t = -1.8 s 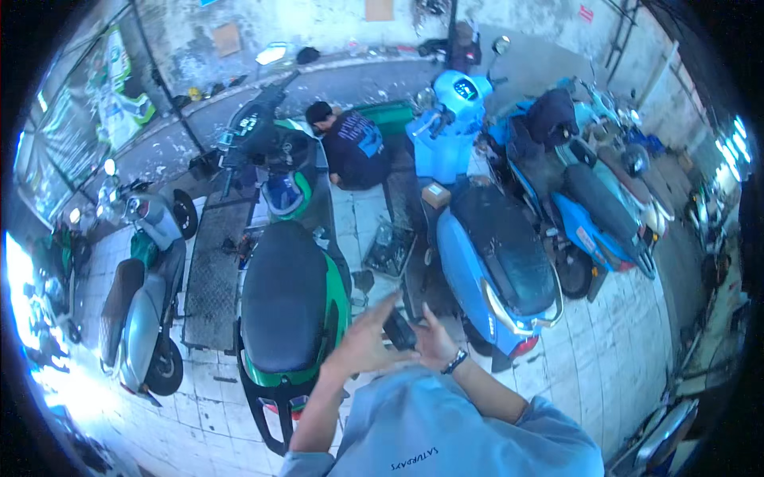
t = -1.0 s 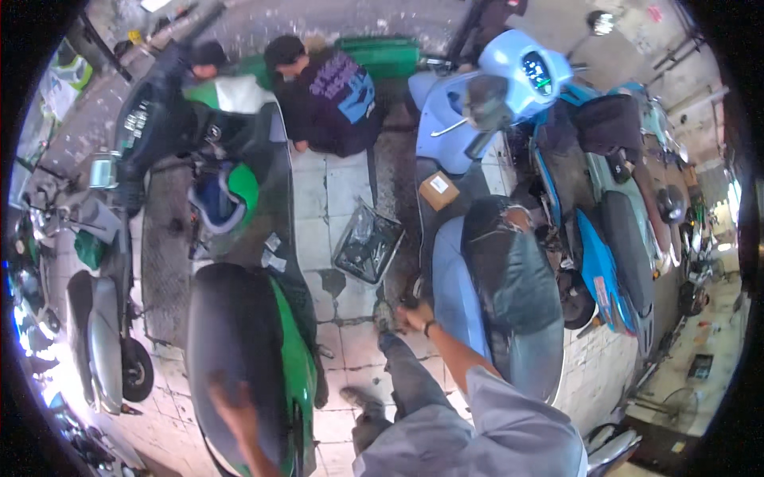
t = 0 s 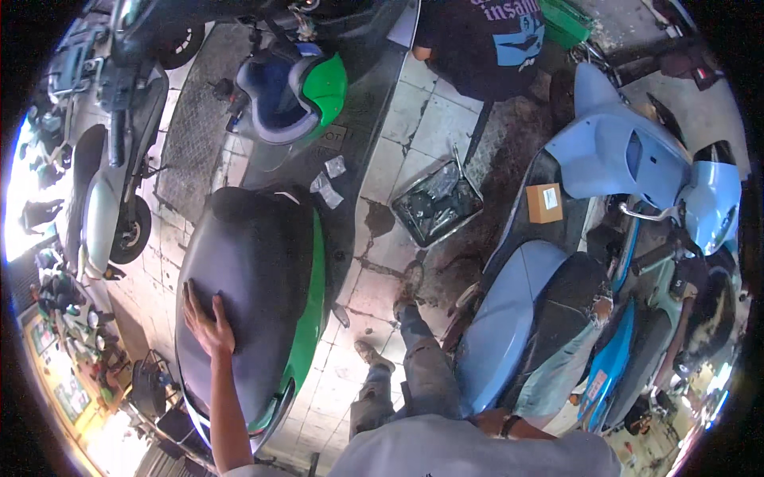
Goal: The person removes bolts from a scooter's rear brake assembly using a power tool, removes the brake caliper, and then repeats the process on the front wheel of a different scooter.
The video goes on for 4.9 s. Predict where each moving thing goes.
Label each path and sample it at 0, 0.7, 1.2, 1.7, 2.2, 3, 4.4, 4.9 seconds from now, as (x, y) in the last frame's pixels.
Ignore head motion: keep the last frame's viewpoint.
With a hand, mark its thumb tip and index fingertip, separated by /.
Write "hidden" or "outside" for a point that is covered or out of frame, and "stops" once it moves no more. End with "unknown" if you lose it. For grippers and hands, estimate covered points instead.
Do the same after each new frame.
small black handheld device: (492, 309) (464, 413) hidden hidden hidden hidden hidden hidden
metal tool tray: (436, 203) (436, 203) (436, 203) (436, 203) (436, 203) (436, 203) (392, 264) (371, 298)
small clear plastic parts packets: (328, 182) (328, 182) (328, 182) (328, 182) (328, 182) (385, 201) (355, 317) (359, 282)
bubble-wrap bag with dark part: (443, 181) (443, 181) (443, 181) (443, 181) (443, 181) (443, 181) (443, 181) (358, 270)
left hand: (216, 297)/(188, 283) (220, 291)/(190, 281) (224, 289)/(199, 274) (218, 298)/(190, 282) (230, 297)/(199, 281) (266, 304)/(248, 283) (354, 311)/(357, 308) (364, 286)/(352, 280)
right hand: (470, 428)/(462, 421) (461, 420)/(460, 404) (358, 251)/(366, 245) (336, 266)/(353, 247) (362, 237)/(383, 217) (375, 204)/(393, 191) (373, 307)/(382, 296) (371, 296)/(382, 294)

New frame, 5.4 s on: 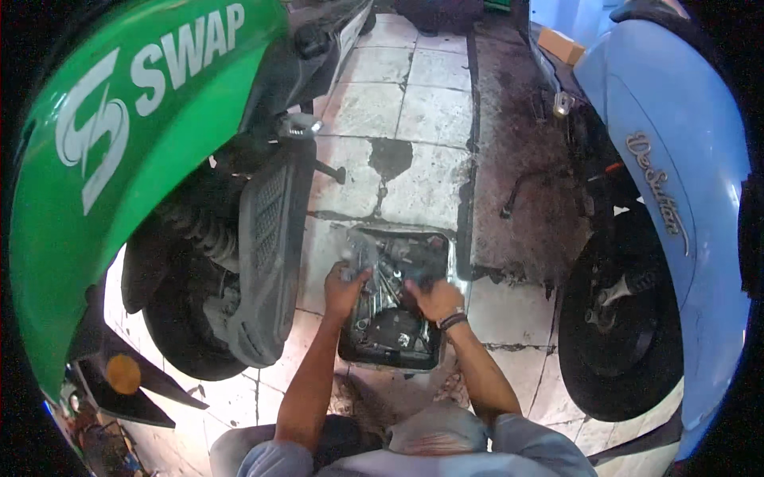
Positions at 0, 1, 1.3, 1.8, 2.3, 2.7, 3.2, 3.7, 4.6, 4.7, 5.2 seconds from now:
metal tool tray: (395, 298) (402, 297) (405, 289) stops
cordless impact wrench: (412, 284) (412, 284) (412, 284) (412, 284) (412, 284) (412, 284) (422, 278) (459, 315) (521, 359) stops
small clear plastic parts packets: (355, 265) hidden hidden hidden hidden (409, 267) stops
bubble-wrap bag with dark part: (361, 247) hidden hidden (430, 208) (435, 196) (394, 214) (402, 185) stops
steel socket extension bar: (366, 225) (366, 225) (366, 225) (366, 225) (366, 225) (366, 225) hidden hidden (384, 227) (383, 227) (371, 263)
left hand: (369, 269)/(350, 261) (357, 306)/(344, 300) (360, 285)/(349, 280) (348, 274)/(335, 278) (358, 230)/(354, 235) (366, 249)/(360, 238) (404, 315)/(383, 304) (407, 332)/(404, 333) (401, 246)/(400, 235) (403, 248)/(402, 237) (377, 247)/(374, 242)
right hand: (406, 285)/(427, 290) (450, 272)/(467, 264) (409, 294)/(436, 305) (433, 214)/(442, 207) (441, 173)/(447, 175) (400, 208)/(410, 200) (420, 277)/(429, 286) (449, 320)/(467, 307) (494, 357)/(510, 352) (484, 350)/(497, 342) (395, 333)/(372, 311)

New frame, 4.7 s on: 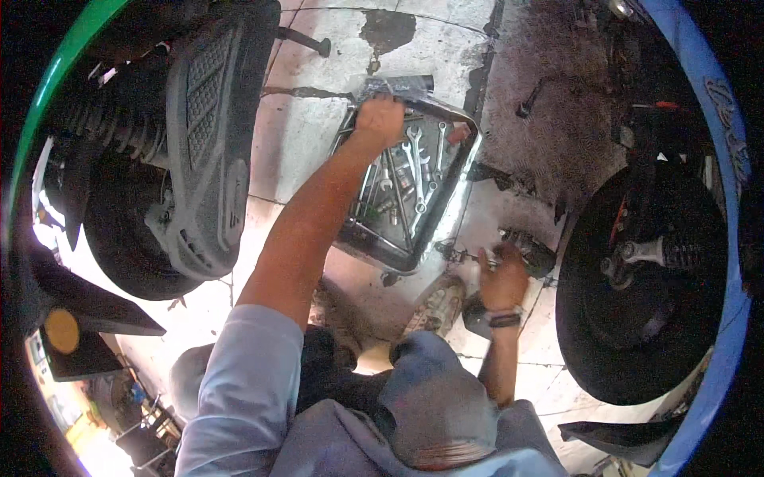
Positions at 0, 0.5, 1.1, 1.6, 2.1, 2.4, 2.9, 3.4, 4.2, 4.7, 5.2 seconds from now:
steel socket extension bar: (368, 98) (349, 131) (361, 227) (361, 227) (361, 227) hidden hidden hidden hidden hidden hidden
thin metal prying tool: hidden hidden hidden hidden hidden (378, 186) (320, 212) (264, 256) (258, 245) (264, 247) (260, 242)
left hand: (390, 126)/(390, 115) (359, 115)/(355, 112) (345, 193)/(338, 186) (347, 186)/(345, 182) (351, 182)/(345, 184) (375, 174)/(362, 175) (300, 224)/(301, 219) (238, 251)/(227, 240) stops
right hand: (476, 255)/(491, 249) (375, 224)/(350, 198) (426, 247)/(416, 227) (384, 242)/(379, 223) (379, 243)/(378, 229) (374, 193)/(378, 178) (334, 222)/(330, 217) (274, 260)/(266, 253) (274, 258)/(261, 241) stops

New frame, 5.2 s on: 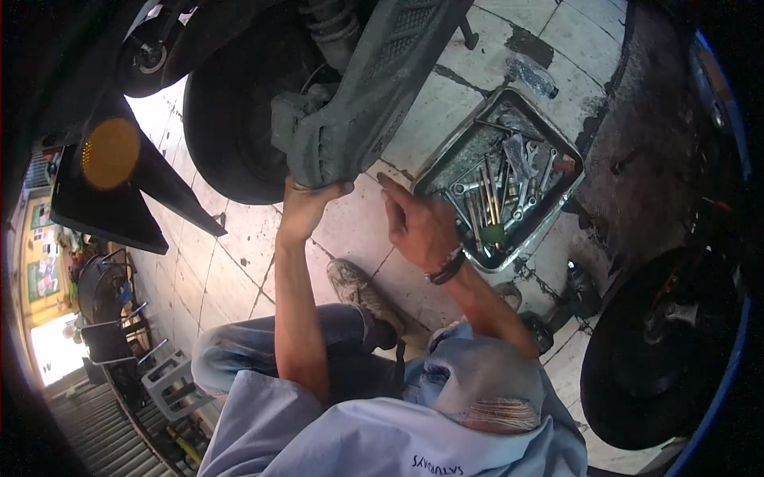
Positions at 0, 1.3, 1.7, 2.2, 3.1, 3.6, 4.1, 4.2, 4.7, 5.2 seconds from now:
thin metal prying tool: (383, 180) (383, 179) (362, 196) (375, 186) (356, 188) hidden hidden hidden hidden hidden
small oval gray cap: (381, 136) (381, 136) (381, 136) (381, 136) (381, 136) (397, 132) (427, 135) (418, 123) (426, 108) (426, 108)
left hand: (350, 184)/(343, 163) (351, 193)/(341, 154) (349, 196)/(340, 160) (347, 196)/(335, 157) (339, 197)/(331, 158) (344, 194)/(339, 159) (339, 185)/(315, 155) (335, 187)/(319, 172) (388, 196)/(380, 183) (481, 181)/(479, 179)
right hand: (387, 200)/(385, 174) (373, 183)/(382, 183) (368, 180)/(363, 193) (378, 188)/(379, 182) (364, 185)/(363, 185) (369, 167)/(387, 159) (414, 157)/(434, 158) (419, 141)/(437, 132) (440, 145)/(453, 131) (563, 307)/(562, 309)

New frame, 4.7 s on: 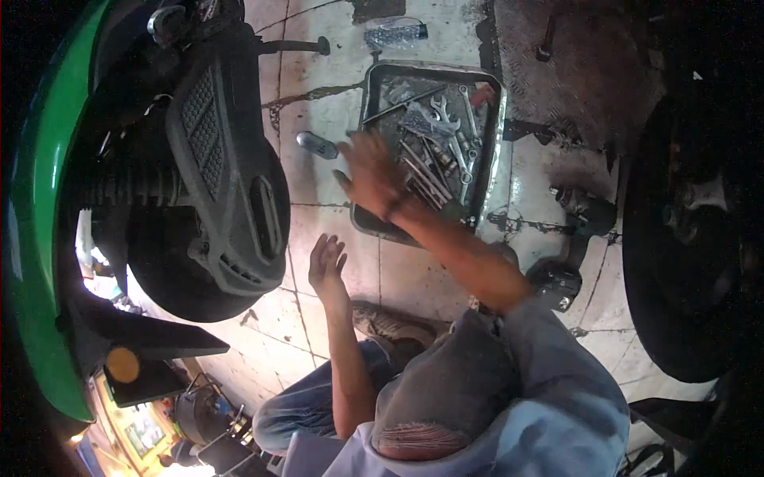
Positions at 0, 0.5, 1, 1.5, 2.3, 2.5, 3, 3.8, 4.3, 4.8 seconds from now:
cordless impact wrench: (579, 238) (583, 237) (576, 232) (547, 244) (434, 295) (435, 304) (418, 219) (416, 203) (427, 196) (454, 188)
steel socket extension bar: hidden (422, 212) (418, 219) (398, 221) (326, 227) (318, 214) (292, 198) (286, 188) (298, 184) (342, 158)
dark gray plastic swingarm cover: (227, 165) (227, 165) (227, 165) (227, 165) (227, 165) (227, 165) (227, 165) (227, 165) (233, 159) (269, 139)
left hand: (334, 243)/(327, 232) (416, 167)/(415, 165) (435, 217)/(414, 203) (416, 205)/(421, 199) (309, 197)/(343, 224) (313, 191)/(343, 217) (299, 187)/(326, 176) (295, 182)/(327, 166) (261, 294)/(255, 281) (346, 229)/(342, 228)
right hand: (350, 168)/(353, 147) (580, 232)/(583, 231) (574, 227)/(570, 225) (526, 263)/(521, 254) (433, 278)/(424, 249) (432, 287)/(429, 249) (405, 260)/(393, 230) (402, 241)/(391, 217) (408, 240)/(397, 218) (433, 213)/(430, 204)

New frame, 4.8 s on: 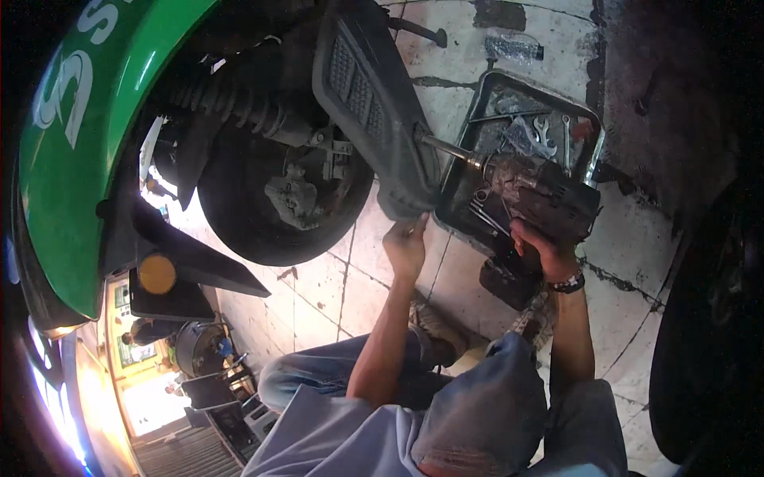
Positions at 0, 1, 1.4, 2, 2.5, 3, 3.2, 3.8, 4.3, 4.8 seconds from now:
cordless impact wrench: (540, 209) (479, 252) (443, 248) (462, 258) (457, 251) (442, 210) (446, 228) (485, 237) (443, 273) (440, 294)
steel socket extension bar: (446, 148) (375, 215) (355, 220) (370, 219) (357, 204) (338, 179) (338, 181) (380, 191) (398, 263) (371, 283)
dark gray plastic swingarm cover: (372, 110) (360, 97) stops
left hand: (422, 218)/(418, 216) (338, 211)/(344, 198) (331, 217)/(340, 207) (344, 218)/(355, 203) (353, 197)/(374, 179) (331, 175)/(351, 155) (334, 181)/(356, 158) (321, 231)/(336, 223) (257, 189)/(307, 189) (270, 188)/(312, 181)
right hand: (516, 226)/(514, 217) (459, 284)/(454, 263) (449, 278)/(442, 252) (456, 276)/(452, 254) (454, 274)/(449, 255) (463, 257)/(443, 242) (464, 255)/(449, 242) (469, 263)/(466, 254) (435, 292)/(437, 275) (366, 241)/(373, 219)

